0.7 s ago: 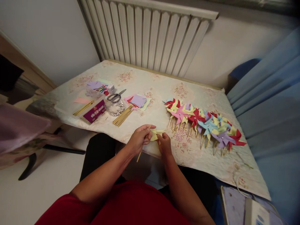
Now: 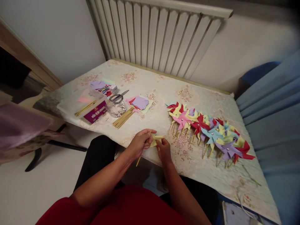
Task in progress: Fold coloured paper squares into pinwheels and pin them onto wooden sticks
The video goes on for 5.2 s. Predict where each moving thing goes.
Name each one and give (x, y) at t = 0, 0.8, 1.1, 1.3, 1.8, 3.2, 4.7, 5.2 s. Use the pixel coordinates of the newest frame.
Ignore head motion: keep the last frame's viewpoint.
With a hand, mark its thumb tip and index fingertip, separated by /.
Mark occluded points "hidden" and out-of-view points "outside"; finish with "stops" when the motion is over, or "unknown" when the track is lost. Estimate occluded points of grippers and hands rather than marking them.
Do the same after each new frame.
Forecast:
wooden stick: (142, 152) (125, 154) (121, 158) (122, 158) (124, 155) stops
left hand: (153, 134)/(156, 133) (135, 134)/(137, 134) (133, 138)/(136, 134) (132, 138)/(135, 134) (134, 135)/(131, 136) (134, 138)/(136, 136) (133, 141)/(134, 138) (133, 142)/(135, 137)

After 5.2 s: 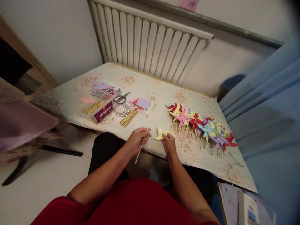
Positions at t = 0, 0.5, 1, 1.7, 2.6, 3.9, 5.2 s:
yellow paper pinwheel: (162, 134) (162, 134) (162, 134) (162, 134) (162, 134) (150, 139) (151, 138)
wooden stick: (142, 146) (142, 145) (142, 144) (142, 144) (144, 143) (148, 138) (150, 140)
left hand: (150, 134)/(150, 130) (150, 131)/(149, 130) (149, 131)/(150, 129) (149, 133)/(150, 130) (150, 133)/(149, 132) (152, 137)/(150, 134) (152, 138)/(152, 136)
right hand: (162, 134)/(165, 137) (163, 134)/(165, 137) (162, 134)/(165, 136) (163, 134)/(165, 137) (162, 134)/(165, 137) (154, 137)/(152, 139) (156, 137)/(153, 139)

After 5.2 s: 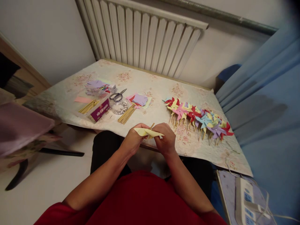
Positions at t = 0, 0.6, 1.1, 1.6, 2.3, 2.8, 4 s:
yellow paper pinwheel: (149, 133) (150, 132) (150, 131) (149, 131) (155, 130) (152, 132) (144, 122)
wooden stick: (148, 134) (148, 135) (149, 133) (148, 134) (145, 145) (144, 147) (145, 138)
left hand: (150, 132)/(149, 131) (150, 133)/(149, 131) (151, 132)/(152, 127) (151, 133)/(152, 128) (149, 134)/(149, 139) (152, 140)/(148, 142) (147, 131)/(145, 133)
right hand: (154, 130)/(151, 133) (154, 130)/(152, 133) (151, 131)/(153, 128) (151, 131)/(152, 127) (157, 130)/(157, 129) (155, 132)/(155, 131) (145, 145)/(145, 146)

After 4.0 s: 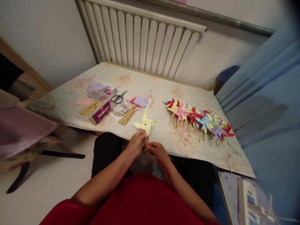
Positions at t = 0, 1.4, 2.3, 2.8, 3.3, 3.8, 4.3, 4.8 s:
yellow paper pinwheel: (145, 124) (166, 120) (181, 120) (182, 121) (181, 121) (181, 121) (188, 117) (192, 115)
wooden stick: (146, 140) (164, 133) (179, 132) (180, 133) (179, 133) (179, 133) (187, 129) (190, 126)
left hand: (148, 132)/(146, 135) (144, 128)/(144, 129) (144, 125)/(143, 126) stops
right hand: (146, 146)/(146, 148) (160, 141)/(160, 142) (176, 139)/(175, 140) (177, 139)/(175, 139) (176, 139)/(174, 140) (176, 139)/(175, 140) (184, 136)/(182, 136) (187, 133)/(185, 132)

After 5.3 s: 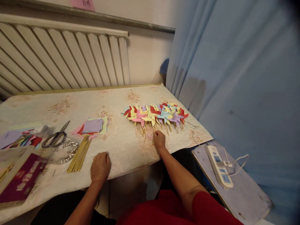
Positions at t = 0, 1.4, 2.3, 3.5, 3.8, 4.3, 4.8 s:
left hand: (107, 155)/(108, 156) (107, 155)/(108, 155) (107, 155)/(108, 156) (106, 155)/(108, 156) (105, 151)/(107, 153) (107, 149)/(108, 150) (105, 148)/(108, 149)
right hand: (156, 134)/(154, 134) (155, 132)/(153, 132) (155, 132)/(153, 132) (142, 145)/(142, 147) (130, 145)/(131, 147) (94, 132)/(93, 131) (90, 135)/(92, 133)

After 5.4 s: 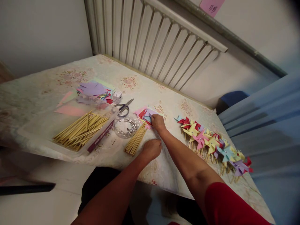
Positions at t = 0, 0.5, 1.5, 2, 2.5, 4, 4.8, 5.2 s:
purple paper square: (151, 115) (161, 110) (166, 141) (164, 144) (165, 144) (164, 148) (166, 149) (168, 149)
left hand: (160, 145)/(160, 146) (160, 144)/(160, 146) (165, 135)/(161, 135) (164, 134)/(159, 138) (161, 132)/(160, 138) (161, 134)/(159, 139) (163, 135)/(159, 140) (166, 136)/(163, 142)
right hand: (152, 117)/(151, 120) (165, 111)/(163, 114) (171, 141)/(171, 141) (168, 143)/(168, 140) (169, 143)/(169, 139) (169, 145)/(170, 144) (176, 143)/(176, 147) (178, 141)/(178, 147)

